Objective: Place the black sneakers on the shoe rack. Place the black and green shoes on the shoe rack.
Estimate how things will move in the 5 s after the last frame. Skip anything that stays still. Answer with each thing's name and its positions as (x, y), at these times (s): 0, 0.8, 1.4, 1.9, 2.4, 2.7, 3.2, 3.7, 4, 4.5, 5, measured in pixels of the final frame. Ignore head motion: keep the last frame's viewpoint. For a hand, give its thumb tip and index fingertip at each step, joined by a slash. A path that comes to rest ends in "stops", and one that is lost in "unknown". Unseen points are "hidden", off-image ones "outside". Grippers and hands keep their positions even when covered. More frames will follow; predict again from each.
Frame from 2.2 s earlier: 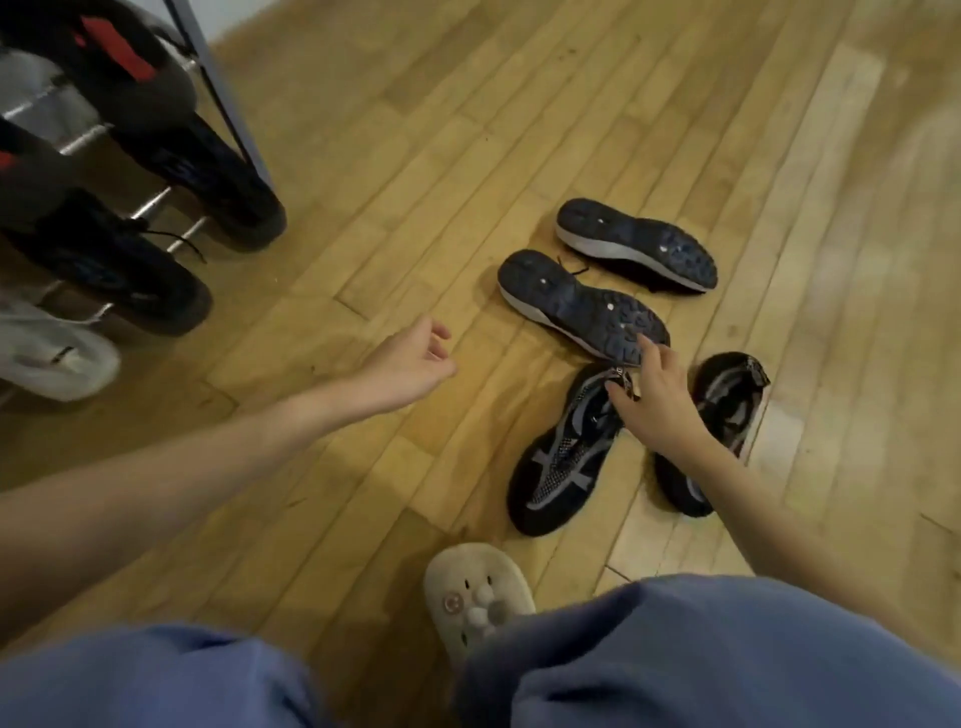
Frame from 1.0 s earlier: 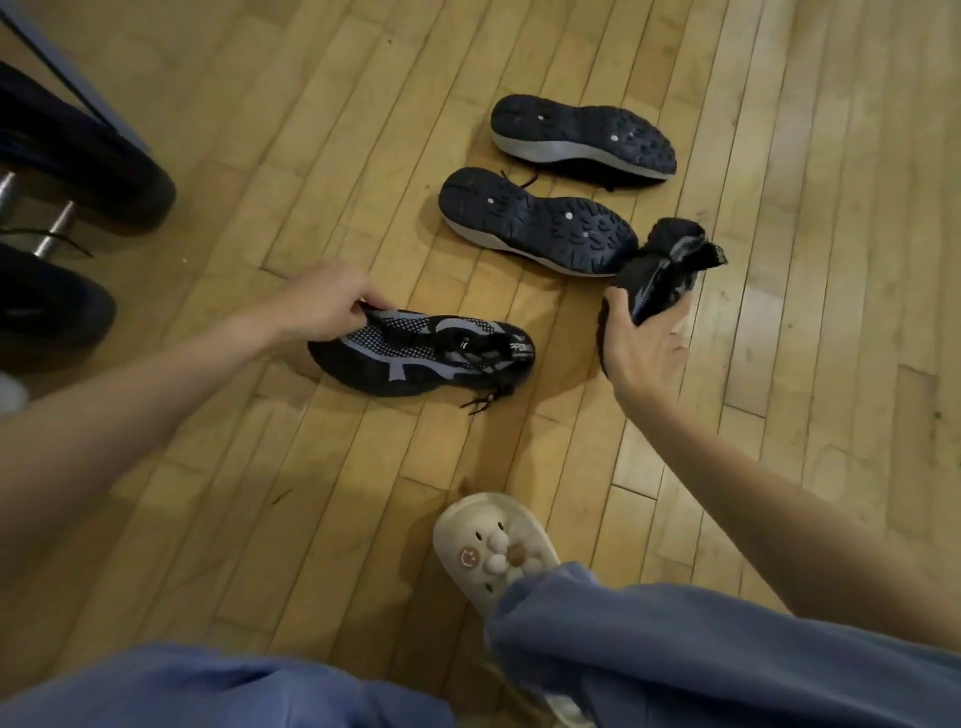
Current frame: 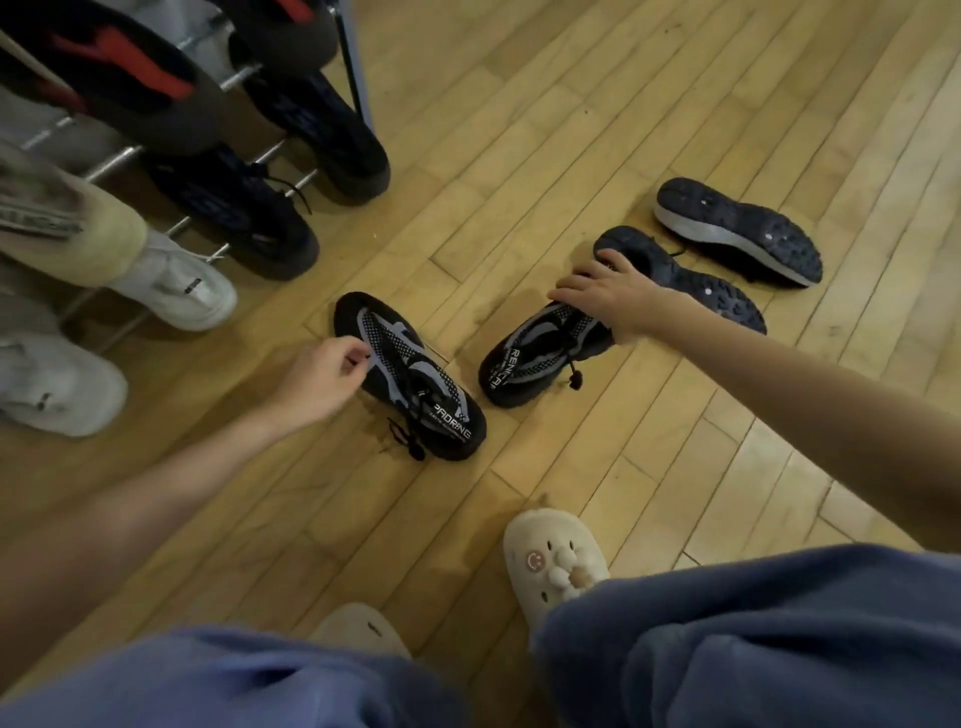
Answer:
black sneaker with gray mesh: (408, 375) (407, 372) (396, 355) (170, 13) hidden hidden hidden hidden hidden hidden hidden
black sneaker with gray mesh: (547, 350) (541, 307) (523, 292) outside outside outside outside outside stops
black and green shoe: (685, 285) (685, 285) (685, 285) (685, 285) (685, 285) (685, 285) (685, 285) (685, 285) (685, 285) (684, 275) (624, 275)
left hand: (371, 365)/(372, 349) (463, 427)/(423, 406) (419, 388)/(402, 369) (261, 210)/(193, 118) unknown
right hand: (605, 329)/(547, 288) (483, 343)/(563, 304) (507, 305)/(538, 267) (429, 87)/outside outside unknown

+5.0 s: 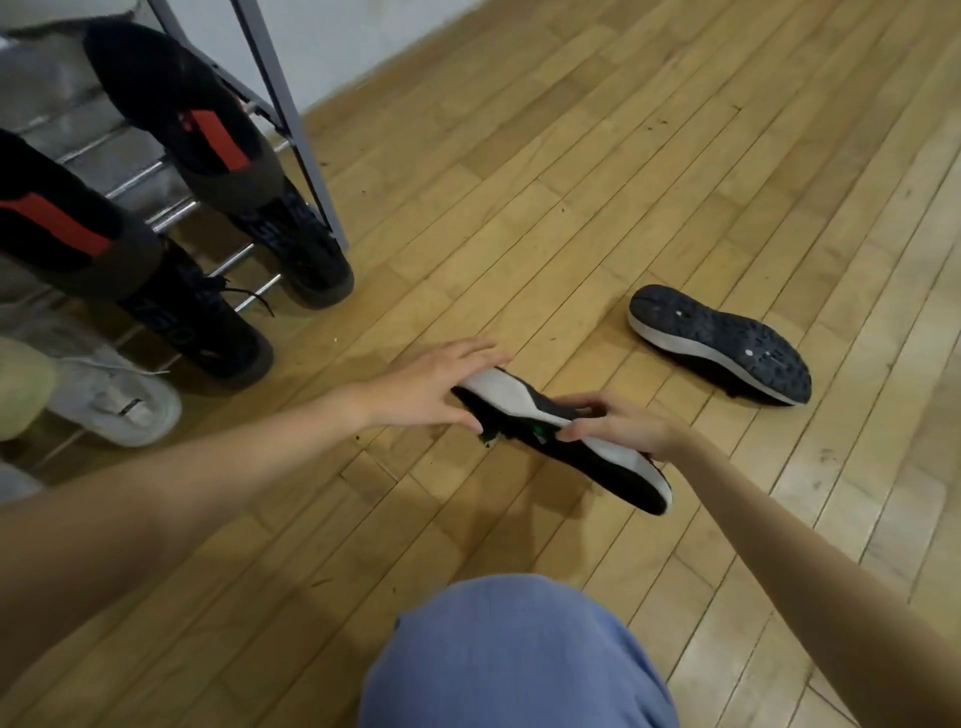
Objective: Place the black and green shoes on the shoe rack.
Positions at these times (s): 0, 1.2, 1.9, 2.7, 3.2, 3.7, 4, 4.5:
black and green shoe: (559, 438) (388, 377) outside hidden hidden hidden hidden hidden
black and green shoe: (719, 345) (639, 320) (336, 141) hidden hidden hidden hidden hidden
left hand: (485, 421)/(510, 350) (325, 380)/(344, 378) outside unknown
right hand: (552, 433)/(536, 411) (563, 318)/(561, 273) (292, 159)/(381, 27) unknown

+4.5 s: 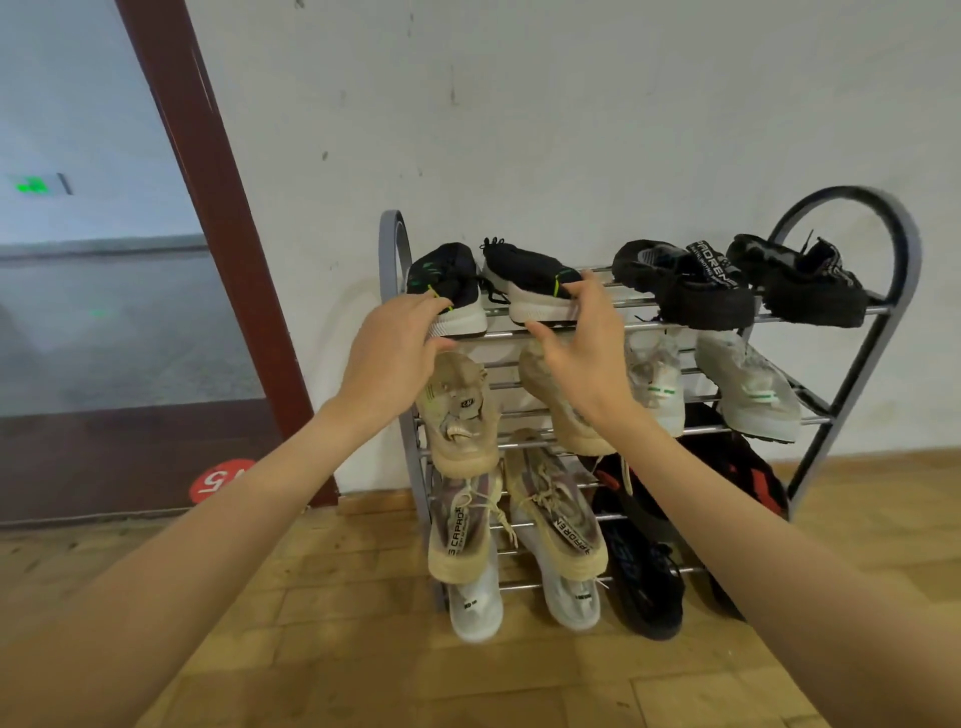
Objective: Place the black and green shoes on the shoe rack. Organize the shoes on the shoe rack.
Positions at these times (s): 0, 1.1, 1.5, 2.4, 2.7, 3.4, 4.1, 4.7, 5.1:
black sneaker with gray mesh: (686, 282) (686, 282) (696, 283) (751, 273) (747, 272) (738, 273) stops
black sneaker with gray mesh: (799, 279) (799, 279) (790, 275) (810, 272) (805, 272) (816, 268) stops
white sneaker with green marks: (656, 381) (656, 381) (656, 381) (656, 381) (656, 381) (656, 381) (665, 381) (700, 368) (707, 368)
white sneaker with green marks: (749, 386) (749, 386) (749, 386) (749, 386) (749, 386) (749, 386) (765, 374) (773, 372) (777, 372)
left hand: (454, 338)/(449, 302) (682, 328)/(670, 273) (738, 311)/(717, 243) (809, 292)/(795, 266) (806, 292)/(794, 265) (668, 422)/(660, 356) (677, 421)/(677, 397) (746, 402)/(740, 400) (769, 406)/(755, 390)
right hand: (528, 322)/(556, 292) (788, 336)/(834, 287) (796, 311)/(829, 263) (848, 313)/(854, 263) (850, 315)/(867, 260) (731, 439)/(758, 380) (789, 424)/(784, 391) (832, 410)/(802, 380) (846, 428)/(802, 377)

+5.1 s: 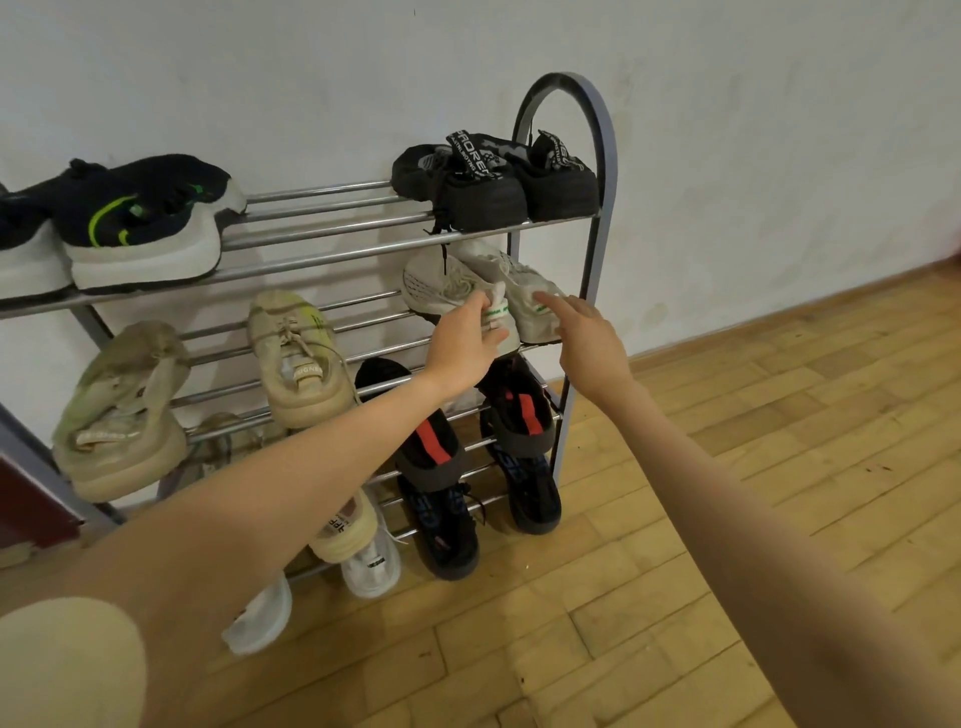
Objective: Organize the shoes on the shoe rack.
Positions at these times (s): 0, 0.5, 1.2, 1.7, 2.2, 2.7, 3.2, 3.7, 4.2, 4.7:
white sneaker with green marks: (520, 291) (536, 306) stops
beige knit sneaker: (123, 410) (123, 410) (84, 401) (87, 384) (99, 384) (119, 399) stops
beige knit sneaker: (300, 359) (300, 359) (223, 362) (182, 361) (194, 361) (219, 374) stops
cream and gray sneaker with lettered tongue: (186, 549) (186, 549) (186, 549) (186, 549) (186, 549) (186, 549) (198, 506) (204, 509) (272, 499) (267, 495)
cream and gray sneaker with lettered tongue: (342, 525) (342, 525) (342, 525) (342, 525) (342, 525) (342, 525) (299, 469) (320, 472) (314, 491) (172, 496)
left hand: (505, 330)/(493, 315) (326, 373)/(325, 334) (136, 473)/(141, 424) (124, 442)/(137, 408) (116, 449)/(128, 399) (80, 530)/(88, 499) (199, 614)/(195, 541) (224, 587)/(211, 536) (265, 564)/(252, 515) (61, 632)/(66, 606)
right hand: (581, 340)/(541, 294) (456, 395)/(436, 352) (229, 410)/(274, 353) (166, 413)/(220, 358) (188, 427)/(207, 387) (239, 494)/(220, 466) (309, 547)/(312, 487) (313, 530)/(340, 470) (311, 541)/(338, 478) (126, 534)/(176, 479)

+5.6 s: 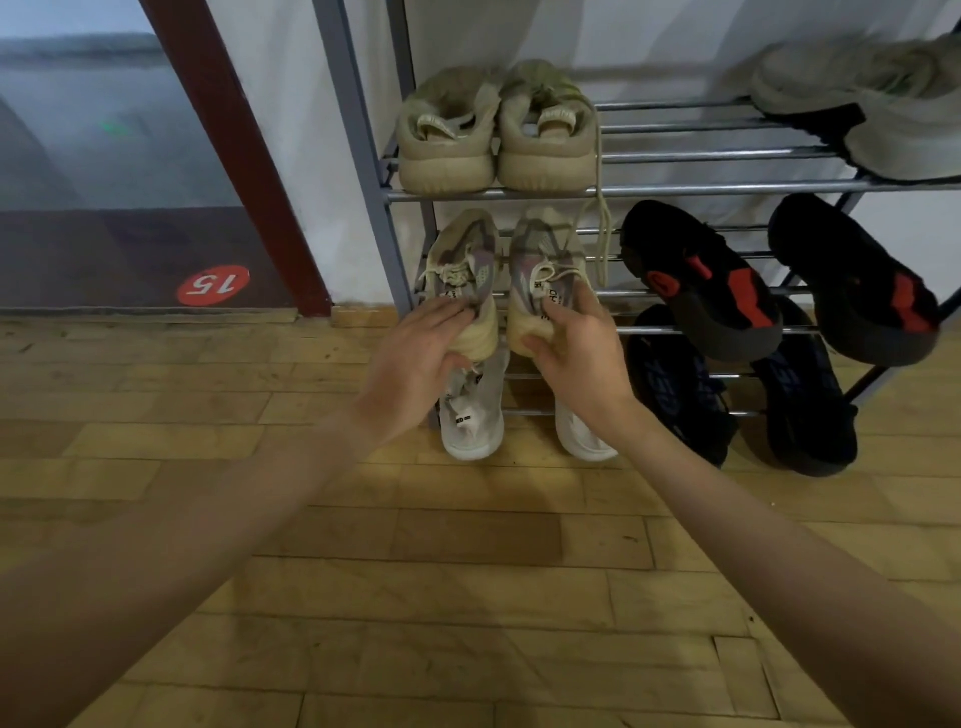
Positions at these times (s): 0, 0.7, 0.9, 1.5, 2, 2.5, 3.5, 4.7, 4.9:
black shoe with red stripe: (703, 281) (703, 281) (703, 281) (703, 281) (703, 281) (703, 281) (736, 268) (766, 272) (766, 272)
black shoe with red stripe: (854, 279) (854, 279) (854, 279) (854, 279) (854, 279) (833, 260) (842, 261) (870, 273) (870, 273)
black shoe with blue lettering: (679, 390) (679, 390) (679, 390) (679, 390) (679, 390) (679, 390) (679, 390) (716, 391) (708, 397)
black shoe with blue lettering: (806, 398) (806, 398) (806, 398) (806, 398) (806, 398) (806, 398) (806, 398) (808, 381) (805, 373)
left hand: (464, 358)/(467, 308) (491, 266)/(505, 231) (480, 225)/(497, 164) (429, 242)/(435, 148) (473, 263)/(483, 193) (681, 348)/(685, 274) (777, 334)/(760, 325) (713, 477)/(690, 427) (701, 472)/(687, 428)
right hand: (526, 341)/(537, 305) (599, 200)/(647, 178) (596, 200)/(611, 183) (528, 101)/(516, 109) (642, 172)/(626, 133) (826, 325)/(855, 269) (909, 329)/(903, 286) (812, 424)/(809, 407) (809, 407)/(803, 393)

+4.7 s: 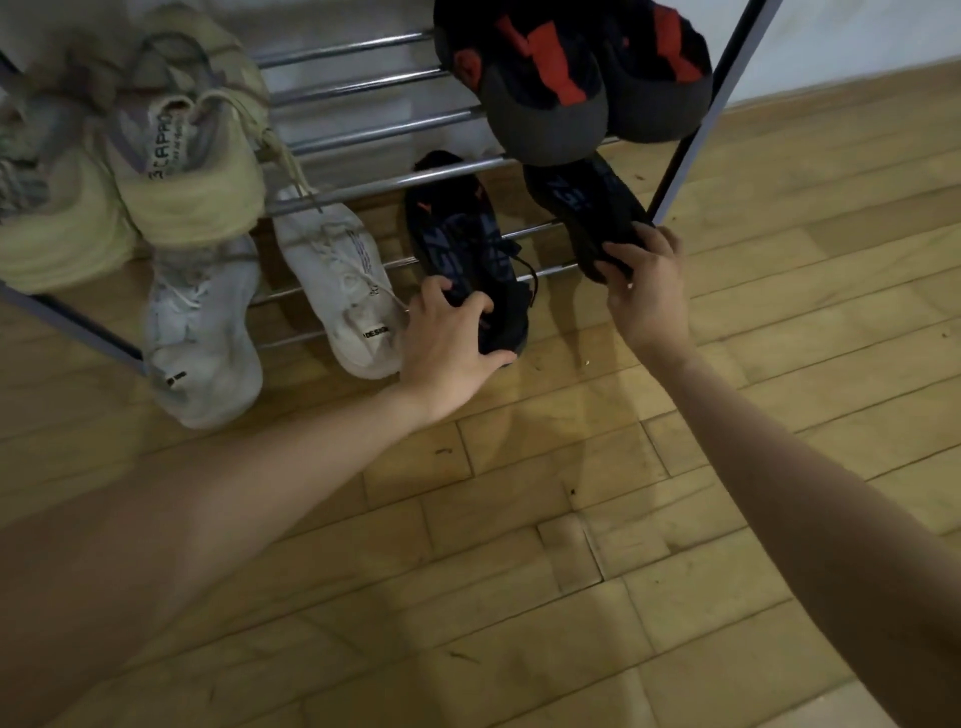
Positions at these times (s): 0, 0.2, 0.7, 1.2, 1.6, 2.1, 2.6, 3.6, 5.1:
black shoe with blue lettering: (467, 252) (467, 264) (504, 224) (503, 212) stops
white sneaker with black label: (203, 333) (203, 333) (203, 333) (203, 333) (203, 333) (203, 333) (203, 333) (186, 312) (175, 310)
white sneaker with black label: (342, 285) (342, 285) (342, 285) (342, 285) (342, 285) (342, 285) (342, 285) (295, 285) (272, 284)
left hand: (515, 356)/(484, 304) (503, 354)/(483, 306) (528, 288)/(513, 305) (519, 282)/(520, 280) (536, 279)/(531, 269) (437, 299)/(440, 244) (220, 389)/(187, 334) (192, 403)/(198, 358) (197, 417)/(177, 357)
right hand: (610, 265)/(607, 245) (606, 245)/(601, 230) (602, 262)/(601, 247) (602, 235)/(595, 235) (607, 247)/(600, 231) (577, 324)/(567, 276) (325, 342)/(355, 267) (302, 334)/(309, 330) (305, 366)/(285, 315)

